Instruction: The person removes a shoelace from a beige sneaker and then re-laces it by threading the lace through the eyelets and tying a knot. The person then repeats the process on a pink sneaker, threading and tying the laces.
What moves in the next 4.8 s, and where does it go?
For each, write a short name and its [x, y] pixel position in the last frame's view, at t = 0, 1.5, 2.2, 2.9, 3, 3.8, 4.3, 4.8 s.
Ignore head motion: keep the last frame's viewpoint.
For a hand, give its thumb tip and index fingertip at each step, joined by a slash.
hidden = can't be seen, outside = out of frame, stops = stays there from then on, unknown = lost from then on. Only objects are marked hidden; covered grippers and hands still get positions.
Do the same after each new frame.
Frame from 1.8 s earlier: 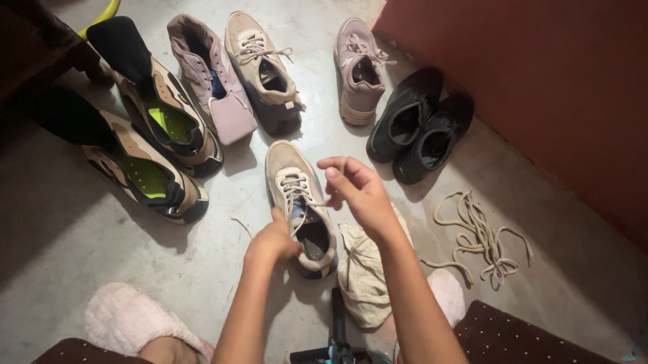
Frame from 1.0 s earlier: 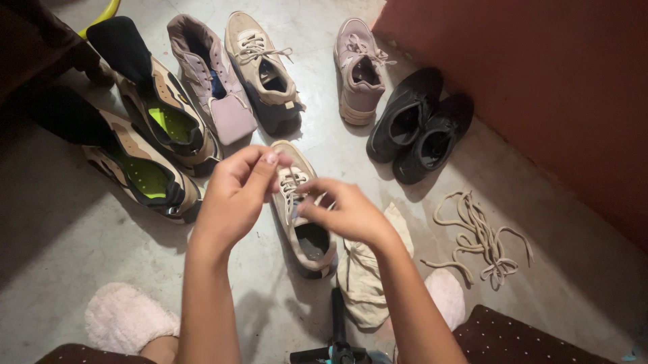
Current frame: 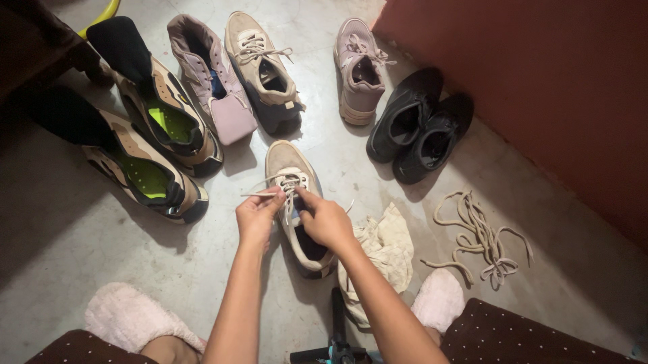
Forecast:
beige shoelace: [289, 187] [298, 191] [299, 191] [302, 193] [302, 189] [297, 192] [296, 187] [295, 185]
left hand: [282, 195]/[279, 189] [296, 213]/[269, 191] [280, 198]/[276, 181] [296, 206]/[295, 190] [316, 197]/[314, 177] [293, 207]/[296, 202] [313, 208]/[312, 206] [310, 205]/[304, 201]
right hand: [304, 214]/[297, 188] [372, 157]/[367, 170] [412, 136]/[405, 147] [330, 168]/[326, 171] [321, 182]/[323, 179] [318, 212]/[319, 201] [324, 205]/[321, 200] [323, 206]/[320, 201]

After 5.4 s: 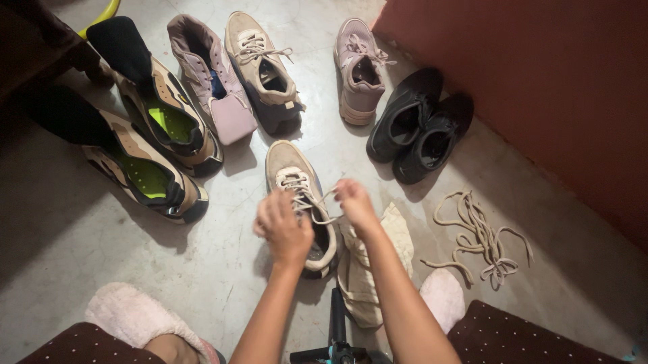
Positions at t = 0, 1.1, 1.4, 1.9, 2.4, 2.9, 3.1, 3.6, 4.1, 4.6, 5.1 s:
beige shoelace: [301, 192] [299, 191] [303, 193] [300, 189] [297, 187] [295, 187] [296, 188] [296, 188] [296, 189] [297, 190] [288, 195]
left hand: [302, 216]/[290, 193] [296, 217]/[277, 198] [305, 201]/[292, 180] [306, 208]/[296, 199] [291, 204]/[287, 200] [278, 204]/[280, 207] [278, 204]/[280, 207] [278, 204]/[284, 204] [150, 168]/[160, 167] [291, 209]/[284, 213] [253, 194]/[253, 207]
right hand: [339, 183]/[333, 189] [336, 230]/[336, 218] [356, 185]/[358, 200] [328, 218]/[338, 227] [304, 207]/[304, 212] [295, 213]/[297, 209] [297, 207]/[299, 204] [290, 211]/[292, 207] [325, 203]/[318, 185] [318, 209]/[325, 207] [328, 196]/[330, 205]

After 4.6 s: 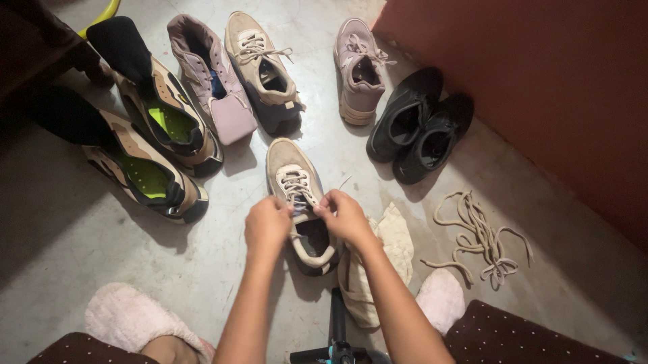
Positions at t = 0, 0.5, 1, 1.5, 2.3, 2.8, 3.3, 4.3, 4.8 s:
left hand: [290, 209]/[283, 212] [253, 193]/[252, 206] [246, 189]/[236, 208] [255, 179]/[243, 203] [311, 174]/[308, 160] [304, 184]/[304, 186] [308, 176]/[304, 187] [289, 174]/[289, 180] [290, 179]/[292, 188]
right hand: [317, 208]/[324, 207] [327, 195]/[329, 204] [343, 195]/[356, 197] [335, 185]/[349, 198] [313, 208]/[293, 183] [307, 185]/[308, 170] [313, 176]/[344, 162] [307, 190]/[302, 180] [312, 197]/[308, 181]

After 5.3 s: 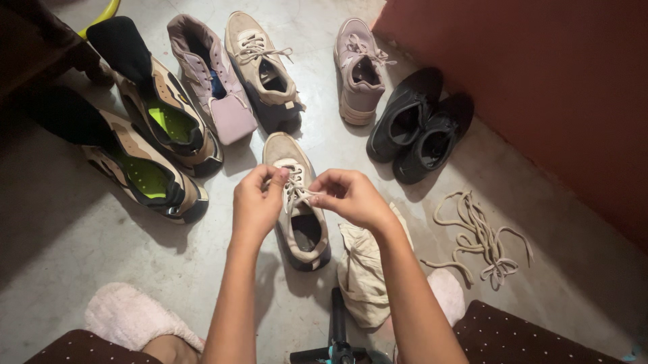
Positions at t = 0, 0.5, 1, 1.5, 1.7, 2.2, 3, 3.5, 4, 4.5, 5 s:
left hand: [284, 170]/[282, 178] [264, 175]/[265, 176] [237, 195]/[228, 179] [288, 197]/[284, 199] [281, 197]/[277, 198] [292, 177]/[301, 183] [303, 198]/[294, 181] [305, 199]/[306, 192] [299, 186]/[297, 189] [294, 190]/[290, 192] [276, 204]/[271, 207]
right hand: [312, 200]/[311, 192] [360, 158]/[354, 164] [361, 184]/[372, 180] [318, 196]/[322, 198] [322, 199]/[327, 204] [330, 174]/[318, 181] [306, 194]/[310, 174] [308, 188]/[319, 168] [306, 196]/[302, 178] [311, 191]/[312, 187] [342, 198]/[340, 197]

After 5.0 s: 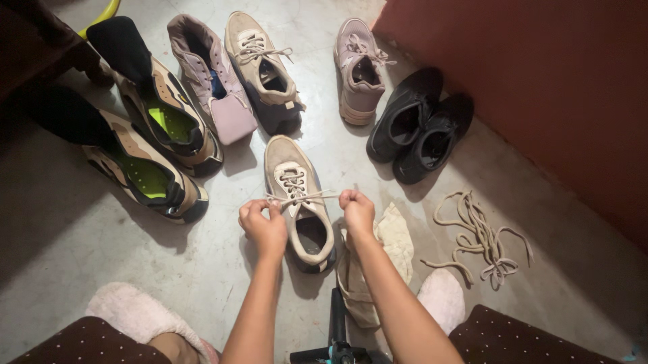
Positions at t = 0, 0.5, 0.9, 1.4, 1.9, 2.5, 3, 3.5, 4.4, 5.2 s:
beige sneaker: [299, 202] [296, 198] [348, 101] [307, 27] [299, 51] stops
beige shoelace: [297, 192] [293, 22] stops
pink sneaker: [211, 79] [211, 79] [211, 79] [211, 79] [211, 79] [211, 79] [230, 75] [346, 197] [312, 187] [308, 213]
left hand: [275, 204]/[270, 207] [308, 218]/[269, 204] [357, 159]/[318, 153] [326, 61]/[321, 64] [255, 124]/[228, 97] [247, 150]/[241, 134] [240, 71]/[249, 56] [341, 165]/[326, 147] [311, 209]/[288, 194] [286, 221]/[266, 181]
right hand: [341, 198]/[339, 196] [322, 225]/[329, 205] [363, 149]/[362, 141] [345, 102]/[348, 85] [322, 143]/[318, 133] [322, 194]/[317, 184] [301, 183]/[329, 143] [371, 170]/[363, 156] [336, 215]/[337, 192] [332, 204]/[337, 195]

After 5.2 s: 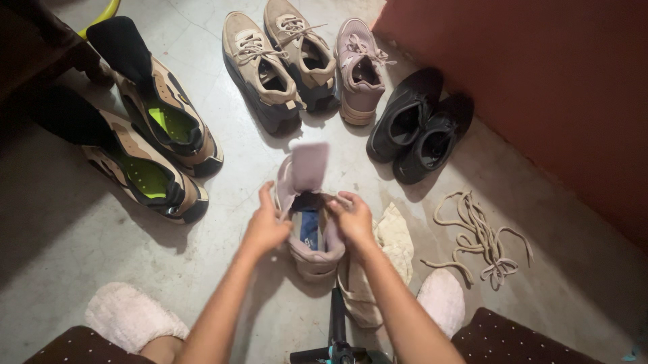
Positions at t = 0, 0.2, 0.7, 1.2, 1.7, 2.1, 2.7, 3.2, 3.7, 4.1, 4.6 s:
pink sneaker: [309, 215] [304, 218] [302, 217] [301, 216] [293, 215] [290, 216] [295, 211] stops
bunch of loose shoelaces: [482, 241] [482, 241] [482, 241] [482, 241] [482, 241] [482, 241] [482, 241] [482, 241] [482, 231] [480, 230] [478, 225]
left hand: [286, 224]/[267, 183] [283, 231]/[272, 181] [276, 227]/[298, 199] [301, 223]/[307, 201] [282, 217]/[267, 196] [275, 215]/[271, 205] [300, 242]/[286, 200] [322, 225]/[318, 194] [331, 221]/[332, 198] [331, 221]/[333, 198] [332, 213]/[338, 194]
right hand: [333, 206]/[338, 197] [327, 208]/[327, 204] [323, 211]/[320, 204] [319, 215]/[319, 205] [316, 223]/[313, 193] [297, 234]/[283, 206] [313, 243]/[306, 220] [455, 220]/[473, 210] [461, 231]/[472, 228] [465, 225]/[473, 223] [485, 216]/[495, 217]

